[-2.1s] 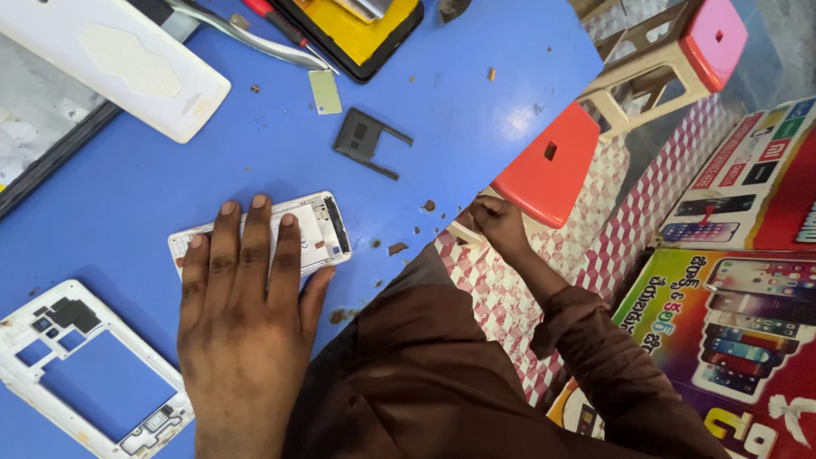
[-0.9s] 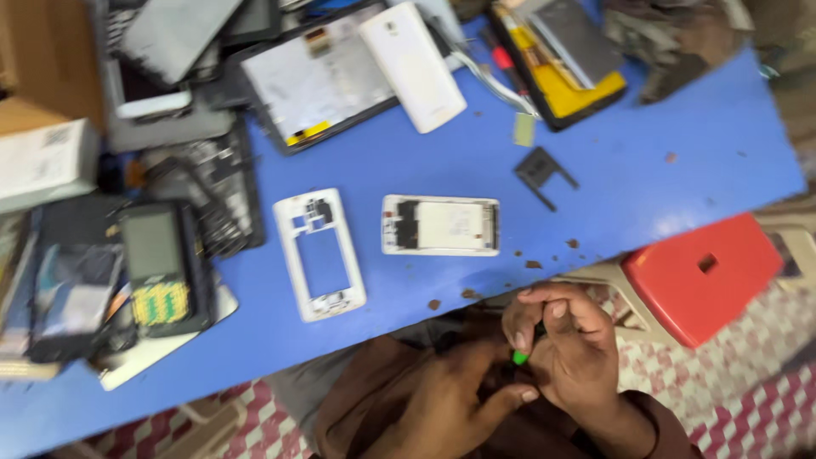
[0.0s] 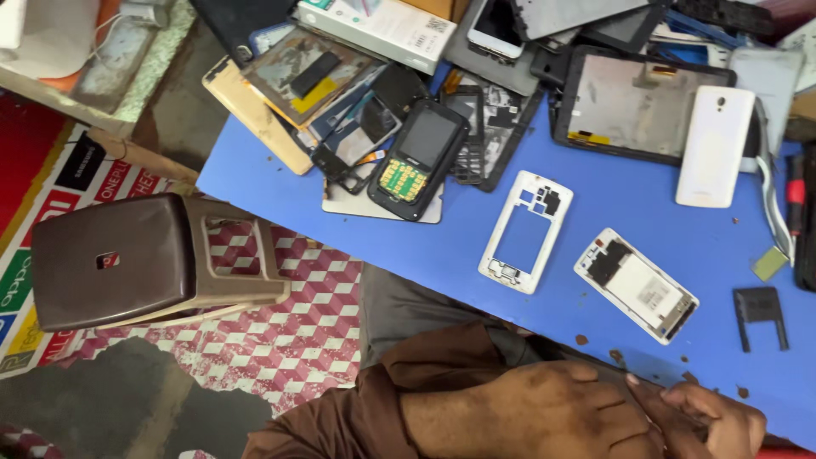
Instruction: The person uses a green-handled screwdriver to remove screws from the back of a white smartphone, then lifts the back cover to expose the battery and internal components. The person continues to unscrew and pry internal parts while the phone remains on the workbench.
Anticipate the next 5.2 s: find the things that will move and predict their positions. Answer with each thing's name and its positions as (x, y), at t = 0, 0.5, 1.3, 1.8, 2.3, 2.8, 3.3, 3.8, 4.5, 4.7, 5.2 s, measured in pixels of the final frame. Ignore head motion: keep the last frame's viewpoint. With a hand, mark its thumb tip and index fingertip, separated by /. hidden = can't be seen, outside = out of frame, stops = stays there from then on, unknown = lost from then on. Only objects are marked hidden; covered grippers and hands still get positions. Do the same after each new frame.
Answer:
green-handled screwdriver: (640, 401) (672, 433) outside (812, 355) (803, 358) (807, 361) (813, 360) stops
left hand: (607, 438)/(610, 435) (609, 413)/(608, 352) (673, 324)/(703, 275) (673, 312)/(693, 274) (670, 301)/(689, 275) stops
right hand: (637, 404)/(646, 384) (649, 420)/(648, 385) (808, 370)/outside (775, 347)/outside (765, 351)/outside (773, 355)/outside (773, 354)/outside (777, 354)/outside (780, 351)/outside (776, 351)/outside (781, 348)/outside

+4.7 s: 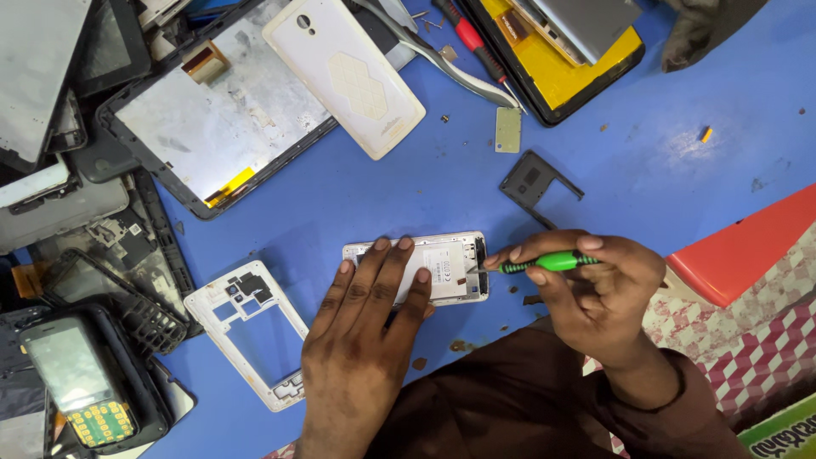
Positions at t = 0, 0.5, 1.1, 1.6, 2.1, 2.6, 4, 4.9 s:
right hand: (535, 270)/(579, 234) (537, 262)/(585, 233) (539, 265)/(589, 240) (538, 270)/(584, 244) (549, 267)/(603, 241) (539, 270)/(596, 240) (536, 269)/(585, 234) (536, 265)/(594, 234)

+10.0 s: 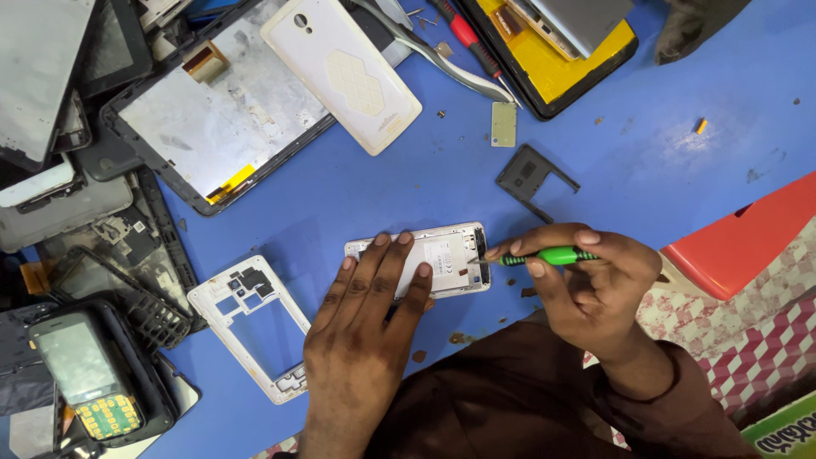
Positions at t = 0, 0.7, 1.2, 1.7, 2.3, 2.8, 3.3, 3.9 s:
green-handled screwdriver: (556, 256) (559, 253) (560, 255) (568, 249) (568, 250) (559, 260) (575, 260) (571, 283)
right hand: (536, 261)/(582, 228) (536, 257)/(588, 226) (536, 258)/(588, 230) (547, 251)/(602, 218) (545, 252)/(598, 222) (536, 267)/(585, 238) (554, 263)/(603, 239) (546, 282)/(592, 267)

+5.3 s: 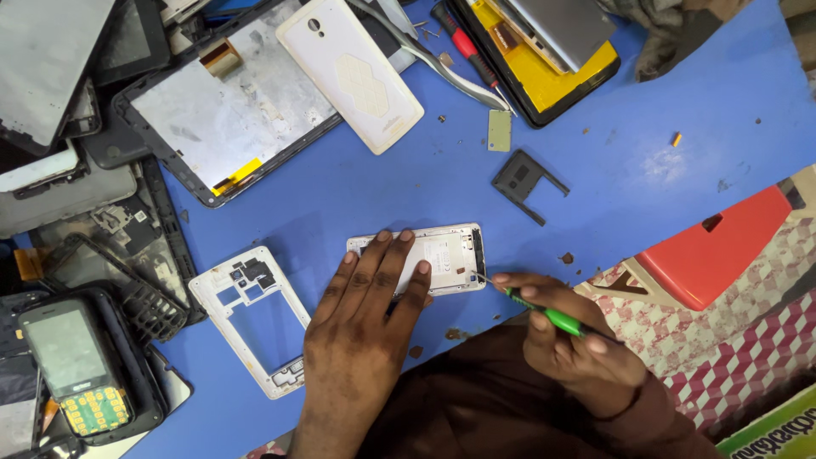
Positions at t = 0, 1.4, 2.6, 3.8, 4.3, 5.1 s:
green-handled screwdriver: (561, 321) (560, 317) (560, 308) (551, 304) (568, 300) (562, 285)
right hand: (537, 313)/(531, 294) (532, 303)/(529, 286) (529, 307)/(591, 317) (524, 297)/(566, 296) (541, 289)/(592, 291) (536, 279)/(586, 281)

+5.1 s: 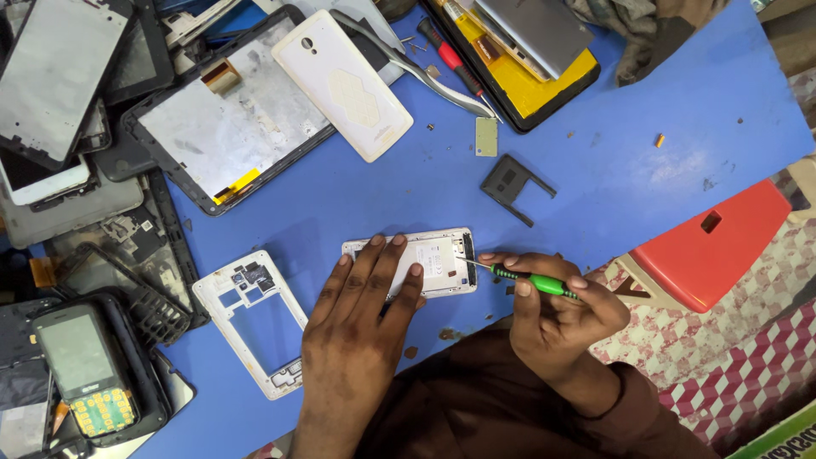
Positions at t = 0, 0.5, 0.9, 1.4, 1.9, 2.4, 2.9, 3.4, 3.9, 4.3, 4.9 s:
green-handled screwdriver: (546, 284) (549, 284) (546, 284) (548, 286) (550, 282) (552, 275) (547, 276) (551, 275) (549, 276) (568, 262) (544, 270)
left hand: (425, 303)/(416, 272) (422, 303)/(414, 274) (421, 301)/(414, 272) (421, 301)/(414, 272) (422, 302)/(413, 271) (422, 302)/(413, 272) (423, 302)/(411, 270) (421, 300)/(412, 270) (419, 301)/(411, 272) (416, 302)/(411, 272) (436, 322)/(411, 291)
right hand: (522, 279)/(568, 279) (527, 276)/(570, 275) (523, 279)/(572, 276) (525, 281)/(571, 278) (526, 276)/(572, 277) (531, 272)/(581, 262) (526, 274)/(574, 262) (532, 272)/(580, 262) (531, 272)/(576, 261) (552, 265)/(603, 230) (529, 277)/(569, 226)

